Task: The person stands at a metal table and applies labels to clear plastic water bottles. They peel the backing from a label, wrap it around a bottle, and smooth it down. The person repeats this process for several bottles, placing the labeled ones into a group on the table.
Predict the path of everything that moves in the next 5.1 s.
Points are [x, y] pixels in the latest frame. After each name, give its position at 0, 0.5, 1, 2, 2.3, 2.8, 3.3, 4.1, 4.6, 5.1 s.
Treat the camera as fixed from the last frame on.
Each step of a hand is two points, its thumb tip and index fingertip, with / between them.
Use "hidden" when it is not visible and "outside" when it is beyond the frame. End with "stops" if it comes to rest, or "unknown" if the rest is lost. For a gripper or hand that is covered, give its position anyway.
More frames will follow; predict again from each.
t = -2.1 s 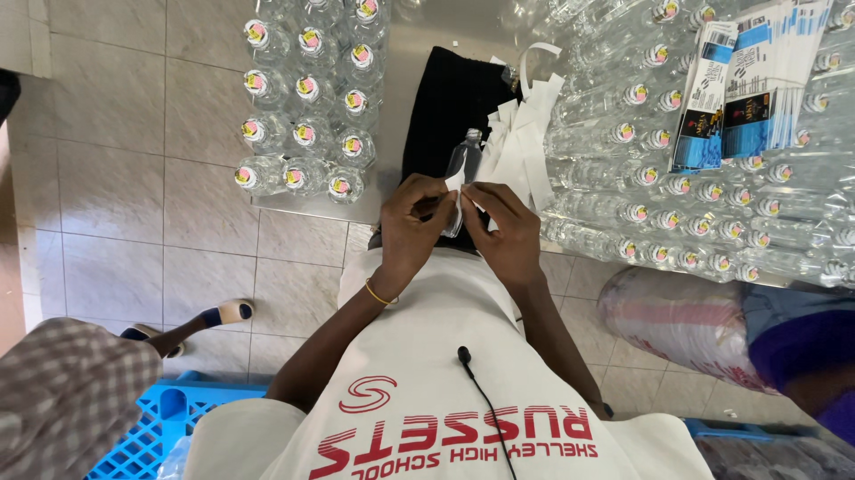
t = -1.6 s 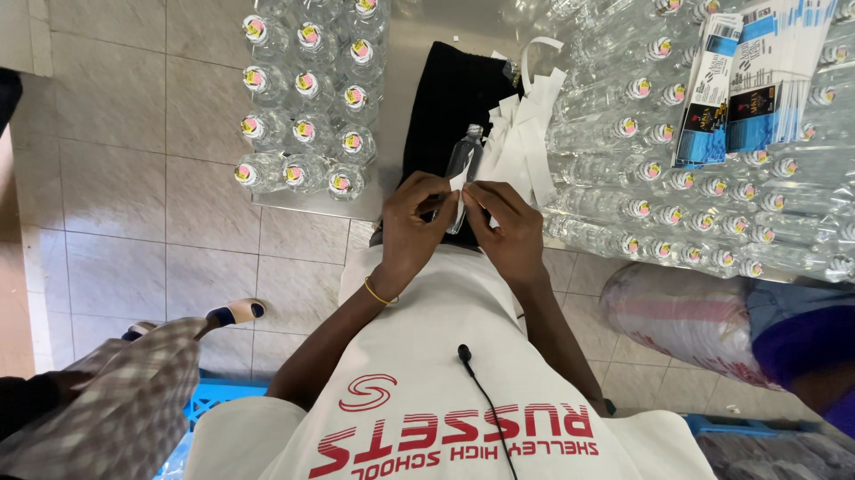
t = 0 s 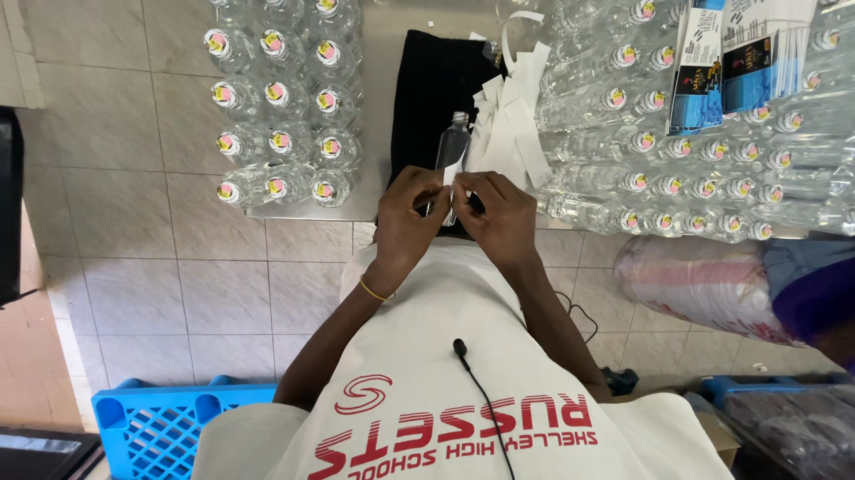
blue, black and white label: [452, 181] [459, 193] [465, 204] [466, 193] [469, 193] [477, 198] [488, 216] [481, 203] [444, 205] [453, 204]
left hand: [447, 186]/[446, 179] [450, 184]/[452, 172] [455, 189]/[455, 176] [457, 177]/[458, 167] [458, 178]/[460, 169] [460, 180]/[452, 149] [473, 184]/[487, 163] [473, 186]/[478, 172] [421, 182]/[430, 171] [430, 185]/[431, 172]
right hand: [458, 182]/[457, 179] [462, 182]/[461, 176] [495, 159]/[496, 155] [537, 147]/[535, 140] [535, 154]/[535, 135] [485, 173]/[486, 165] [485, 186]/[487, 178] [485, 187]/[481, 176] [440, 188]/[434, 182] [443, 190]/[436, 186]

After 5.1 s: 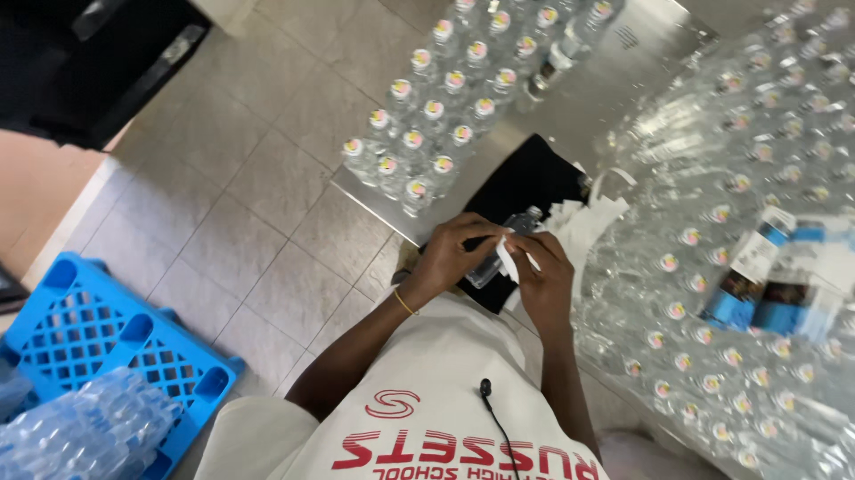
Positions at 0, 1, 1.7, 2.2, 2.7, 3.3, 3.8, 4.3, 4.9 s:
blue, black and white label: [509, 259] [566, 270] [555, 265] [555, 246] [538, 252] [537, 257] [524, 221] [519, 206] [589, 247]
white label backing strip: hidden hidden hidden hidden hidden [557, 265] [557, 262] [585, 261] hidden
left hand: [500, 235]/[507, 227] [537, 236]/[539, 236] [549, 241]/[552, 238] [549, 234]/[550, 238] [541, 234]/[544, 238] [535, 237]/[538, 239] [490, 200]/[497, 196] [506, 196]/[507, 187] [542, 257]/[557, 240]
right hand: [509, 244]/[506, 237] [601, 276]/[599, 273] [573, 254]/[580, 243] [543, 261]/[572, 244] [558, 261]/[546, 268] [564, 263]/[554, 268] [569, 274]/[560, 283] [551, 287]/[560, 279] [579, 262]/[583, 268]

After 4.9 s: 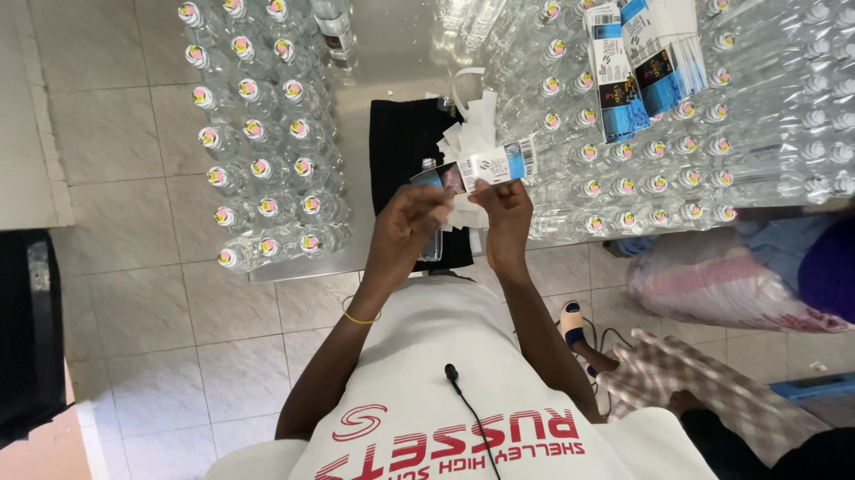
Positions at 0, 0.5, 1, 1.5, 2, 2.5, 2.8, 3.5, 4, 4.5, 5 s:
clear plastic water bottle: [430, 216] [430, 216] [430, 216] [430, 216] [430, 216] [430, 216] [426, 199] [448, 200] [475, 202] [524, 152] [480, 181]
blue, black and white label: [474, 169] [442, 210] [433, 240] [431, 242] [432, 242] [435, 242] [435, 236] [476, 222] [482, 235] [481, 181] [453, 200]
left hand: [443, 214]/[443, 189] [425, 214]/[420, 215] [416, 241]/[412, 245] [416, 244]/[412, 245] [415, 245]/[411, 246] [419, 239]/[416, 243] [422, 246]/[419, 244] [468, 205]/[437, 176] [484, 217]/[458, 176] [476, 240]/[469, 199] [455, 218]/[433, 181]
right hand: [480, 184]/[488, 186] [459, 213]/[455, 225] [442, 240]/[446, 247] [440, 241]/[445, 244] [439, 243]/[444, 245] [441, 247]/[443, 255] [429, 246]/[454, 233] [451, 257]/[485, 220] [452, 260]/[476, 202] [471, 193]/[489, 161] [439, 229]/[455, 177]

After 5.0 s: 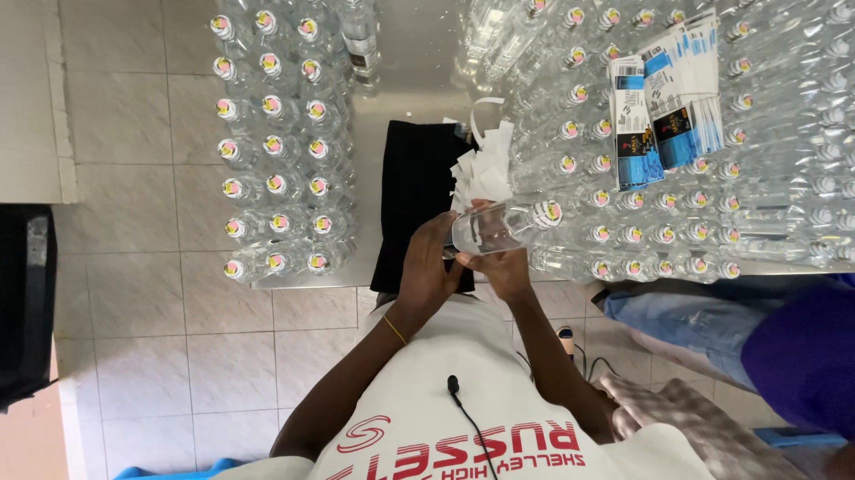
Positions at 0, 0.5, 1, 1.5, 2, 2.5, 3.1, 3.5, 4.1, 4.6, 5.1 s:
clear plastic water bottle: [501, 227] [389, 96] [369, 84] hidden hidden hidden hidden hidden hidden hidden hidden
blue, black and white label: [468, 233] [378, 113] hidden hidden hidden hidden hidden hidden hidden hidden hidden
clear plastic water bottle: hidden hidden hidden hidden hidden [534, 177] [437, 250] [446, 259] [450, 241] stops
blue, black and white label: hidden hidden hidden hidden [639, 122] [640, 127] [506, 218] [497, 236] [478, 271] [471, 285] [486, 277]
left hand: [468, 250]/[451, 213] [437, 257]/[382, 220] [421, 235]/[387, 206] [517, 274]/[527, 206] [538, 189]/[530, 146] [548, 190]/[527, 154] [449, 227]/[432, 222] [460, 235]/[449, 206] [442, 257]/[442, 260] [455, 271]/[458, 271] [471, 265]/[474, 258]
right hand: [451, 261]/[472, 210] [378, 113]/[405, 66] [357, 84]/[386, 48] [574, 192]/[549, 145] [614, 199]/[622, 175] [635, 176]/[638, 161] [552, 258]/[544, 252] [532, 287]/[531, 273] [499, 305]/[529, 292] [453, 291]/[473, 265] [474, 284]/[486, 263]

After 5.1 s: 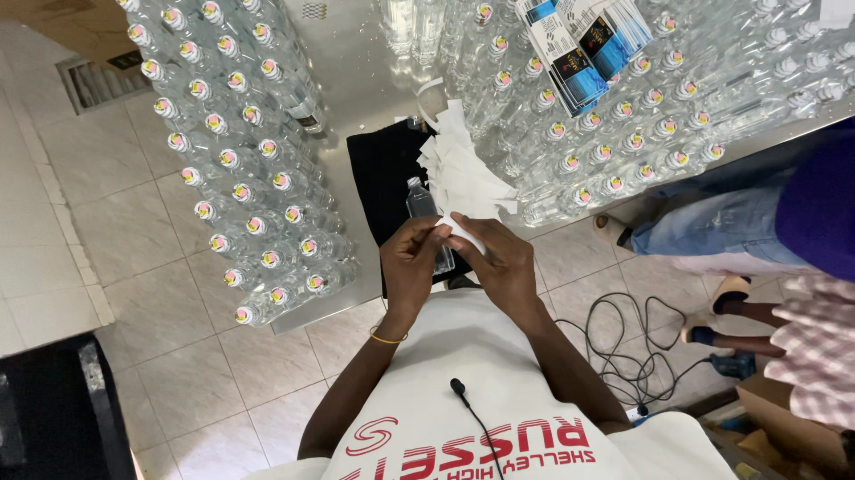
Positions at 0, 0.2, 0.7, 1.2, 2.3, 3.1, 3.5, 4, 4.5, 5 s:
blue, black and white label: [461, 232] [459, 221] [442, 211] [459, 218] [545, 204] [424, 228] [435, 248] stops
left hand: [446, 227]/[447, 220] [449, 224]/[453, 215] [397, 195]/[398, 195] [417, 215]/[415, 209] [417, 130]/[417, 133] [407, 227]/[407, 229] [421, 247]/[425, 254] [420, 255]/[421, 263] stops
right hand: [454, 243]/[456, 218] [468, 221]/[461, 207] [511, 217]/[510, 210] [489, 191]/[487, 188] [587, 219]/[582, 211] [489, 214]/[480, 197] [457, 244]/[456, 246] [450, 244]/[453, 249] [451, 244]/[454, 251] [442, 249]/[450, 250]

